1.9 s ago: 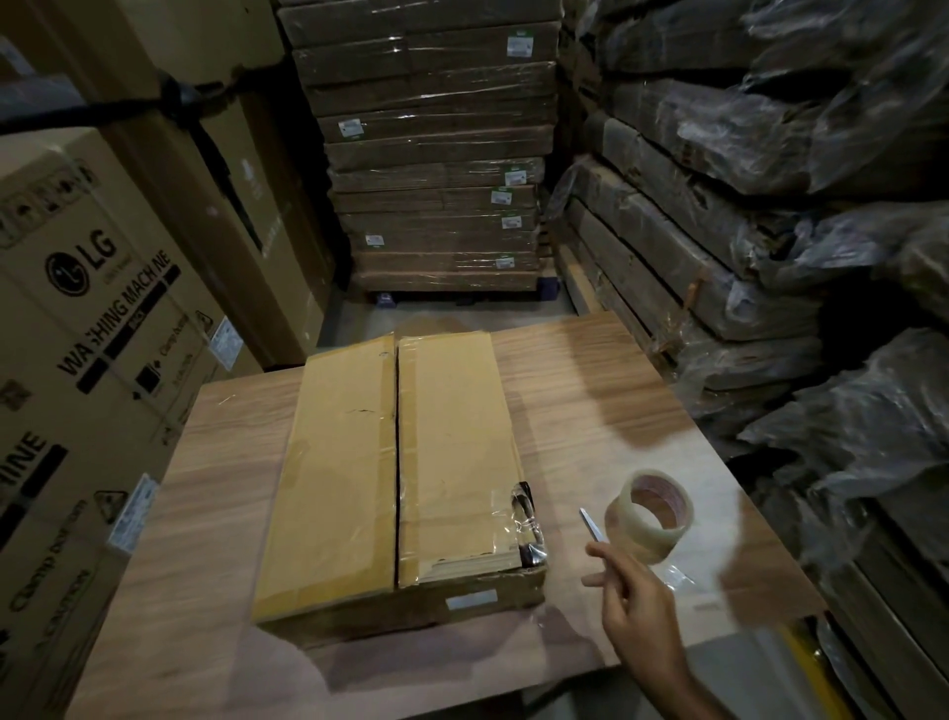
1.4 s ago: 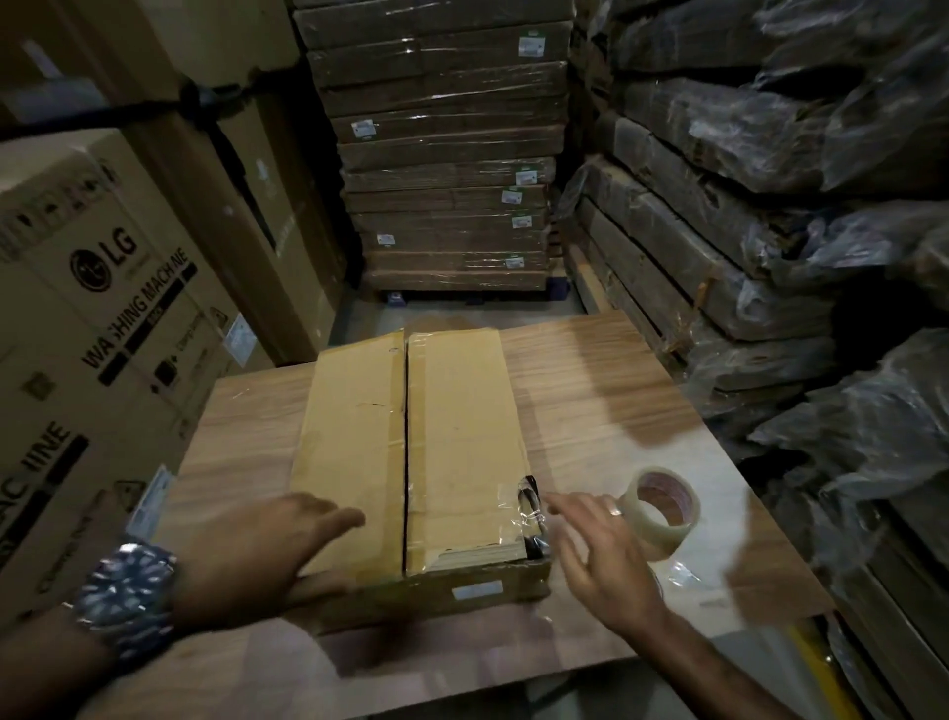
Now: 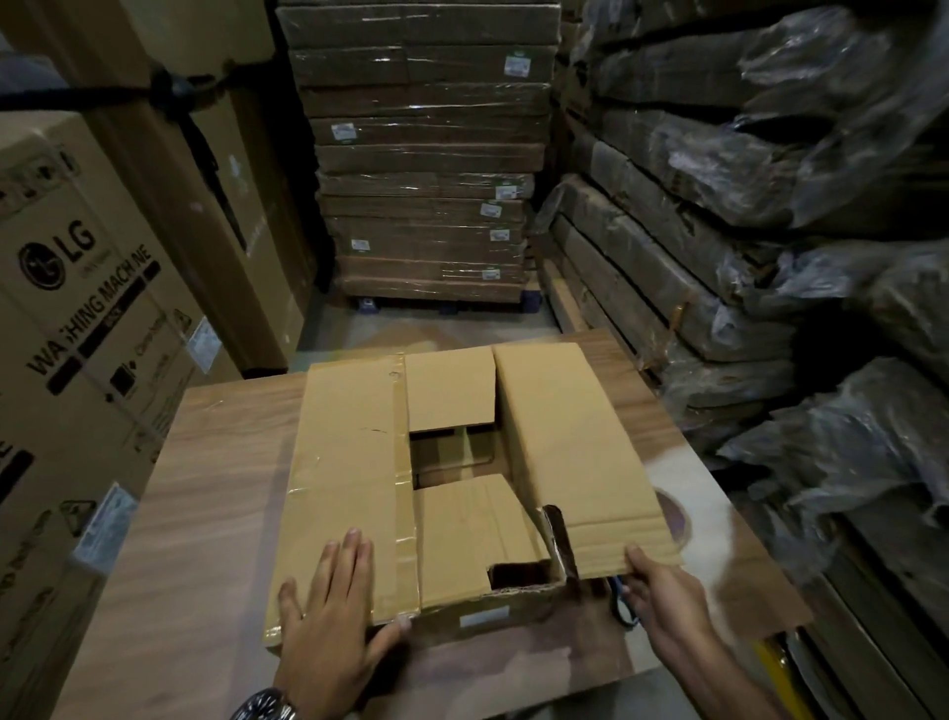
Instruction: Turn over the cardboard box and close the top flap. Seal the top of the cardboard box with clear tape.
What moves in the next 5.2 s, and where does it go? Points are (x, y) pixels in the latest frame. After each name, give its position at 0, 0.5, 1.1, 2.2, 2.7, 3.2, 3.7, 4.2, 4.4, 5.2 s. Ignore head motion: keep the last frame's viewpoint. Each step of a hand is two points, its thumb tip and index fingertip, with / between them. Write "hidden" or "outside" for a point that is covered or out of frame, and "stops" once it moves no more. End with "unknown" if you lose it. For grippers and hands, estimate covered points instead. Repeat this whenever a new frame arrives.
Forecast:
roll of clear tape: (672, 521) (672, 521) (672, 521) (667, 516) (674, 515) (623, 427) (368, 493) (389, 510) (386, 515) (366, 501)
left hand: (404, 598)/(361, 567) (412, 602)/(360, 567) (409, 601)/(358, 574) (421, 633)/(358, 602) (418, 634)/(368, 518) (444, 595)/(398, 477) (385, 565)/(390, 454) (386, 491)/(417, 495) (359, 497)/(415, 494) (323, 522)/(316, 439)
right hand: (625, 550)/(626, 548) (570, 508)/(581, 473) (532, 493)/(535, 446) (662, 520)/(658, 512) (670, 546)/(652, 489) (660, 432)/(646, 432) (465, 491)/(462, 469) (468, 492)/(435, 482) (457, 494)/(416, 507) (468, 507)/(421, 466)

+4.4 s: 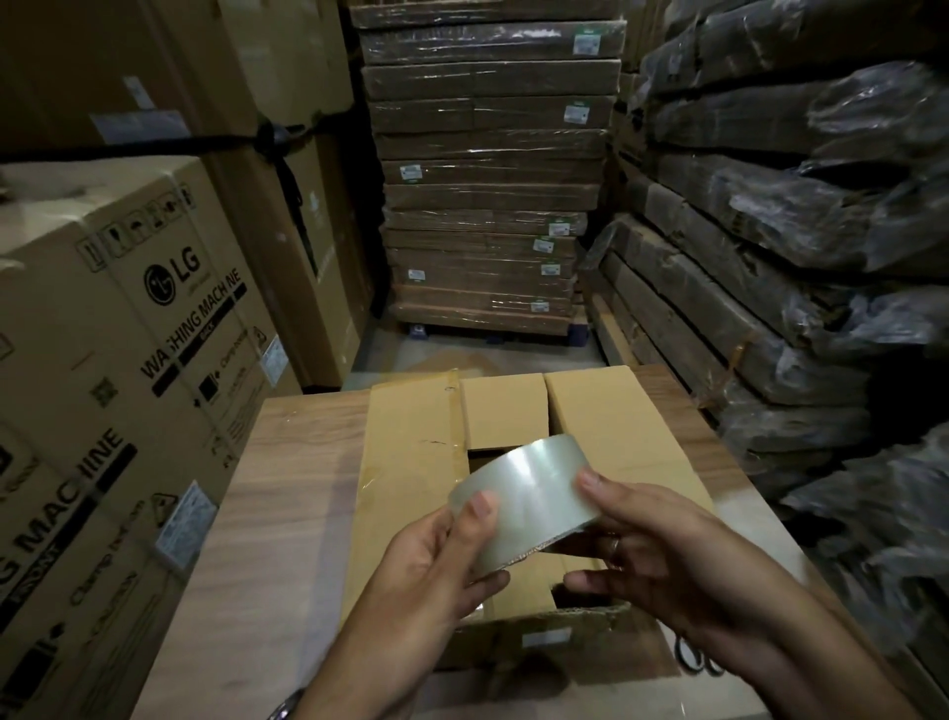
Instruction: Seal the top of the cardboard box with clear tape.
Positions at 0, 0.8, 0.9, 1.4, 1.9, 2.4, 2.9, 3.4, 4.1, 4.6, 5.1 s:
roll of clear tape: (523, 502) (531, 480) (538, 485) (518, 492) (509, 482) (494, 489) (520, 492) (537, 484) (475, 497) (485, 520) (495, 524)
left hand: (485, 490)/(517, 498) (469, 504)/(450, 437) (502, 485)/(477, 432) (496, 479)/(511, 481) (505, 478)/(533, 451) (466, 466)/(487, 440) (442, 462)/(482, 450) (463, 467)/(472, 480) (447, 443)/(463, 426) (466, 429)/(476, 447) (462, 443)/(478, 460)
right hand: (580, 491)/(526, 506) (602, 498)/(534, 470) (610, 483)/(521, 483) (573, 455)/(499, 504) (522, 508)/(520, 455) (523, 514)/(512, 498) (527, 617)/(563, 436) (552, 513)/(546, 459) (487, 515)/(475, 457) (484, 571)/(489, 492) (474, 627)/(492, 503)

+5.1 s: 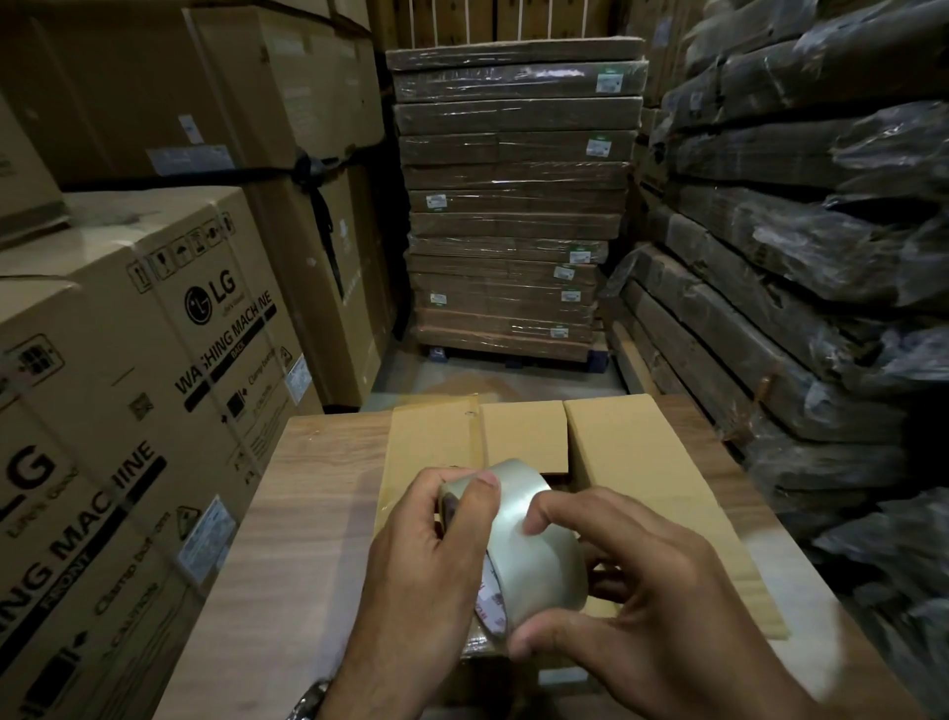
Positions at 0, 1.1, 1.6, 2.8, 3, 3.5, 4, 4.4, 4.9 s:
roll of clear tape: (519, 552) (521, 547) (523, 556) (512, 570) (521, 568) (527, 566) (558, 565) (565, 570) (585, 582)
left hand: (488, 471)/(502, 487) (487, 479)/(509, 476) (495, 480)/(512, 480) (483, 486)/(506, 475) (483, 486)/(508, 473) (500, 458)/(516, 468) (543, 540)/(530, 468) (541, 541)/(542, 541) (533, 524)/(528, 548)
right hand: (496, 656)/(516, 531) (499, 639)/(542, 596) (505, 642)/(526, 555) (497, 640)/(547, 625) (492, 673)/(527, 554) (493, 652)/(514, 534) (526, 640)/(583, 534) (545, 636)/(585, 528) (575, 665)/(589, 618)

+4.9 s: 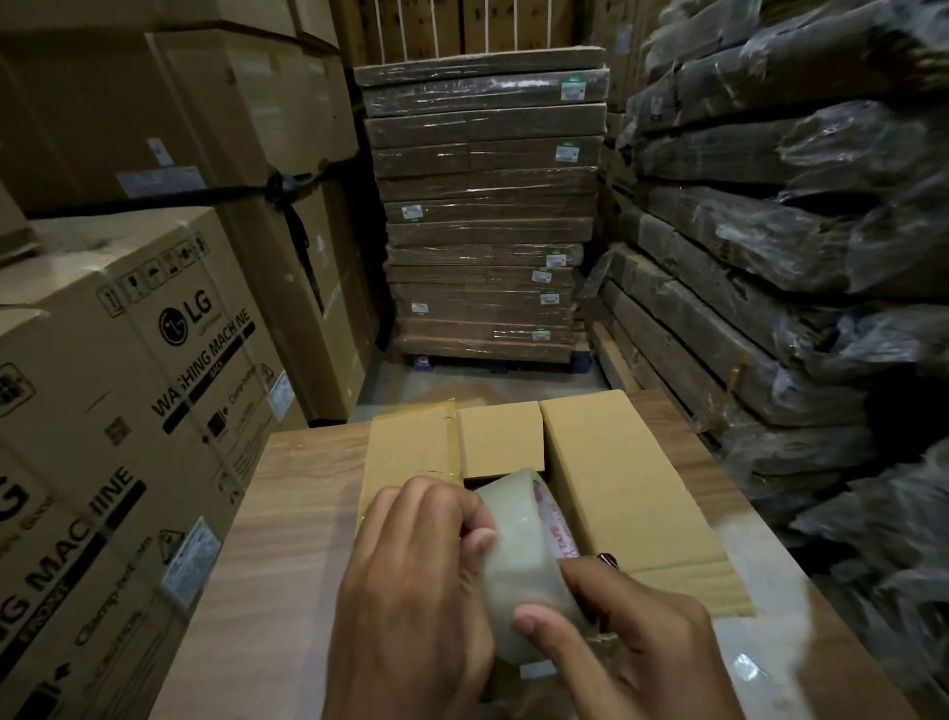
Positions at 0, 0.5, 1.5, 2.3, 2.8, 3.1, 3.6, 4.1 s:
roll of clear tape: (526, 564) (538, 550) (516, 541) (496, 562) (494, 561) (463, 546) (458, 537) (510, 474)
strip of clear tape: hidden hidden hidden (474, 472) (475, 472) (468, 457) (463, 440) (478, 350)
left hand: (476, 514)/(476, 537) (512, 519)/(512, 469) (471, 485)/(476, 486) (455, 432)/(455, 439) (460, 439)/(463, 447) (464, 446)/(463, 455) (458, 441)/(451, 367) (552, 462)/(449, 330)
right hand: (513, 639)/(533, 597) (527, 588)/(555, 574) (494, 561)/(553, 565) (500, 527)/(520, 567) (472, 506)/(512, 553) (455, 475)/(466, 404) (464, 415)/(461, 416) (469, 301)/(494, 299)

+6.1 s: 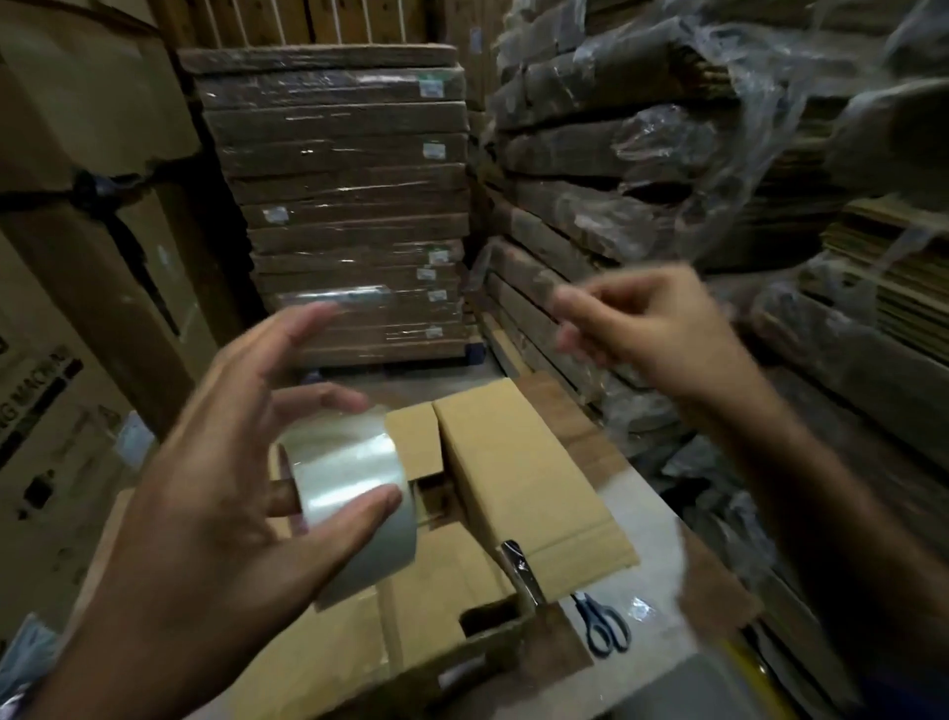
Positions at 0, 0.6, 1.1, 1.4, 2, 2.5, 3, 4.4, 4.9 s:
roll of clear tape: hidden hidden (292, 475) (283, 455) (325, 449) (351, 441) (364, 436) (355, 493) (391, 515)
blue-handled scissors: (598, 619) hidden hidden hidden (501, 351) (486, 340) (498, 328) (643, 360) (649, 614)
strip of clear tape: hidden hidden (276, 301) (266, 278) (339, 262) (368, 245) (377, 243) (346, 291) (374, 344)

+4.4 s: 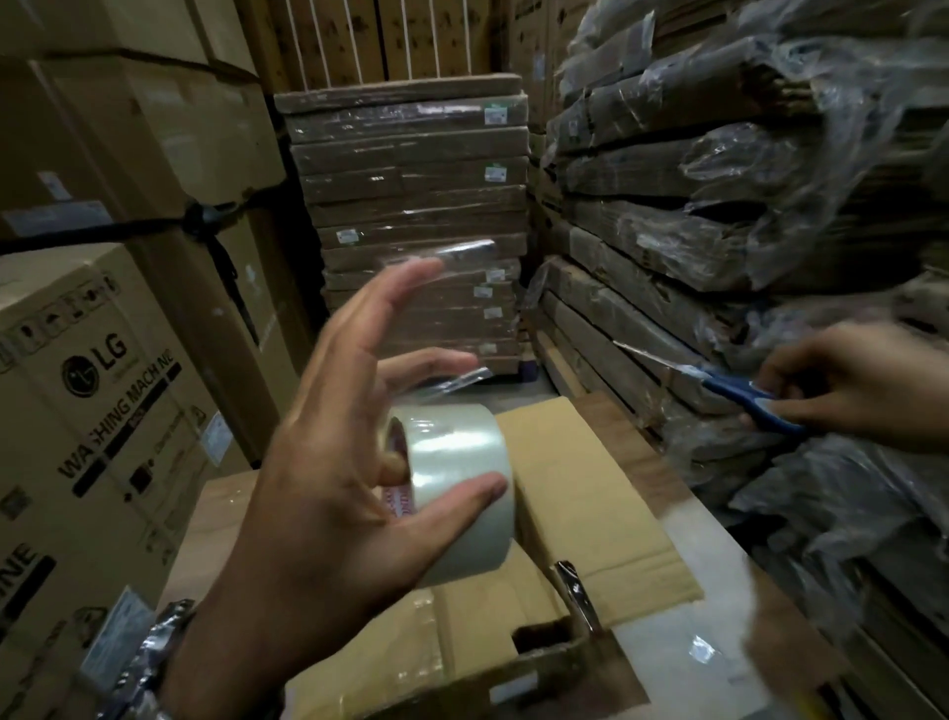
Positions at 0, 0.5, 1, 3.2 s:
roll of clear tape: (449, 491) (473, 516) (491, 535) hidden
blue-handled scissors: (715, 384) (712, 655) (662, 657) (670, 619)
strip of clear tape: (448, 315) (462, 361) (472, 393) (493, 453)
right hand: (739, 427)/(756, 424) (719, 672)/(742, 685) (666, 665)/(679, 672) unknown

